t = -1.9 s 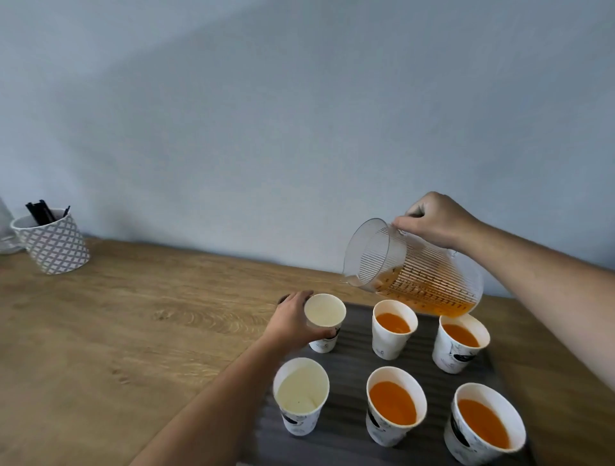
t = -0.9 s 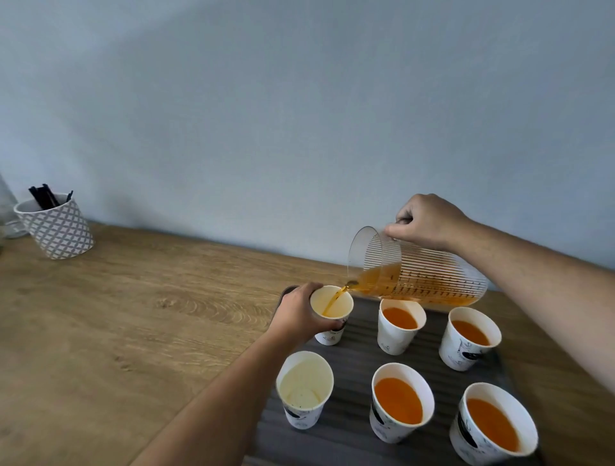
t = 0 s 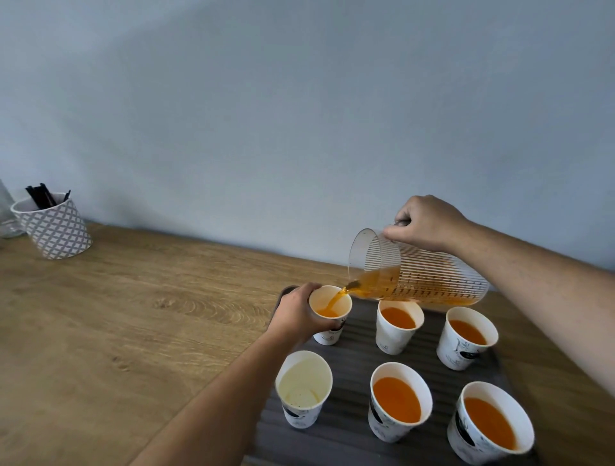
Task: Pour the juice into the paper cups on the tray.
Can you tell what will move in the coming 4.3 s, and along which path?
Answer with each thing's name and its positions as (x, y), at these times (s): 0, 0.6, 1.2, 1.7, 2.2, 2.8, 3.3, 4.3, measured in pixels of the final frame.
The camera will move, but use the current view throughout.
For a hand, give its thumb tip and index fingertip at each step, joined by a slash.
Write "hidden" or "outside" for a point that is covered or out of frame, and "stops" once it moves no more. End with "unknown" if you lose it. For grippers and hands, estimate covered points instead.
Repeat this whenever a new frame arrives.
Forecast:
clear plastic measuring pitcher: (418, 271) (419, 272) (417, 272) (415, 271) (416, 265) (420, 284) (406, 341) (397, 345)
left hand: (342, 323)/(323, 284) (341, 322)/(324, 284) (342, 322)/(325, 284) (342, 322)/(322, 283) (341, 326)/(317, 282) (323, 354)/(297, 305) (316, 427)/(292, 355) (318, 419)/(296, 356)
right hand: (382, 230)/(413, 237) (384, 231)/(413, 239) (380, 231)/(409, 240) (379, 231)/(408, 238) (390, 218)/(423, 224) (388, 217)/(436, 229) (353, 280)/(404, 288) (340, 293)/(380, 304)

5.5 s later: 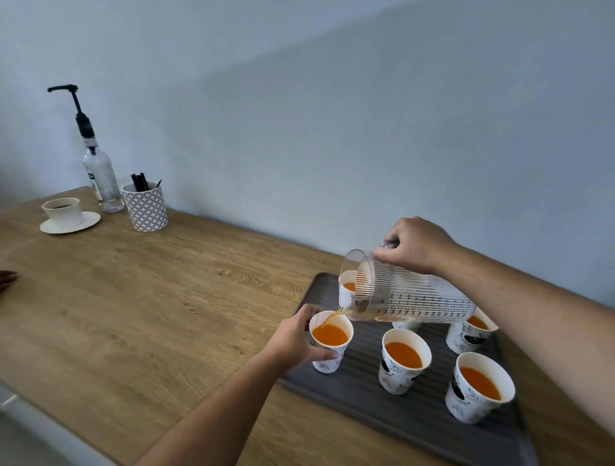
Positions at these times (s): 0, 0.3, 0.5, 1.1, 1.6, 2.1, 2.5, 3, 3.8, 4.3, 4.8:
clear plastic measuring pitcher: (406, 292) (410, 291) (410, 289) (498, 299) (587, 343) (561, 310) (508, 289) (480, 281) (481, 276) (519, 283) (603, 334)
left hand: (339, 357)/(325, 312) (337, 358)/(325, 315) (343, 360)/(321, 301) (408, 370)/(397, 302) (471, 377)/(454, 312) (434, 321)/(421, 278) (425, 317)/(411, 282) (426, 314)/(411, 282) (425, 313)/(409, 281) (428, 312)/(410, 276) (480, 331)/(465, 295)
right hand: (377, 253)/(407, 250) (382, 248)/(416, 248) (385, 242)/(424, 244) (472, 242)/(528, 247) (555, 278)/outside (538, 257)/(583, 261) (484, 247)/(515, 249) (458, 245)/(484, 248) (459, 239)/(487, 243) (525, 231)/(560, 243) outside

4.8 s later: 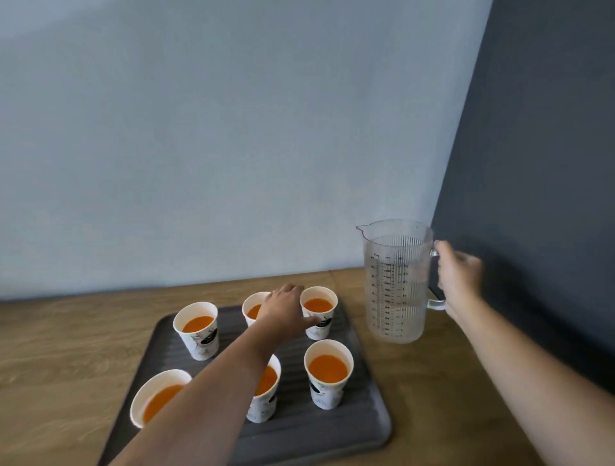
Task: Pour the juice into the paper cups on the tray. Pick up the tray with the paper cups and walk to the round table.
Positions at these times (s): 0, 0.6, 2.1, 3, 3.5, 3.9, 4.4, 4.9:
clear plastic measuring pitcher: (397, 281) (408, 308) stops
dark gray tray with paper cups: (255, 380) (255, 380) (263, 380) (250, 413) outside outside hidden hidden
left hand: (321, 316)/(304, 285) (321, 313)/(306, 286) (135, 420)/(116, 393) (112, 410)/(123, 376) outside/(95, 426) outside outside outside
right hand: (434, 245)/(441, 260) (451, 291)/(456, 315) (361, 369)/(363, 350) (358, 388)/(363, 359) outside/(429, 429) outside unknown

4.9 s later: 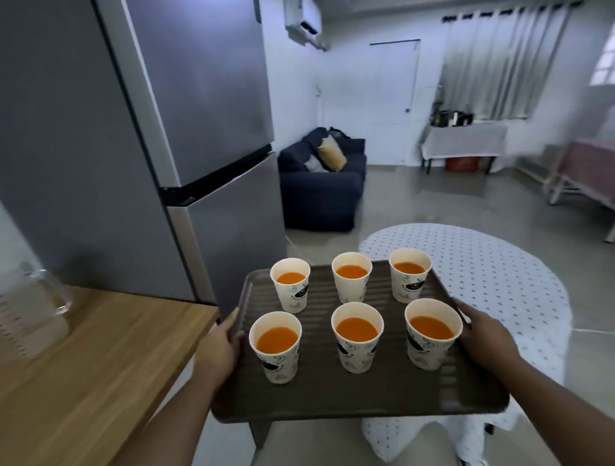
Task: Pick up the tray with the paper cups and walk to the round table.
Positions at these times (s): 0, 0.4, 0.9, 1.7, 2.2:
dark gray tray with paper cups: (354, 336) (418, 329) (460, 288) (457, 253) (452, 256)
left hand: (241, 325)/(238, 305) (324, 301)/(320, 281) (380, 265)/(377, 251) (402, 237)/(399, 228) (399, 242)/(396, 233)
right hand: (453, 316)/(453, 294) (528, 332)/(529, 313) (556, 295)/(559, 283) (520, 264)/(527, 256) (509, 267)/(516, 258)

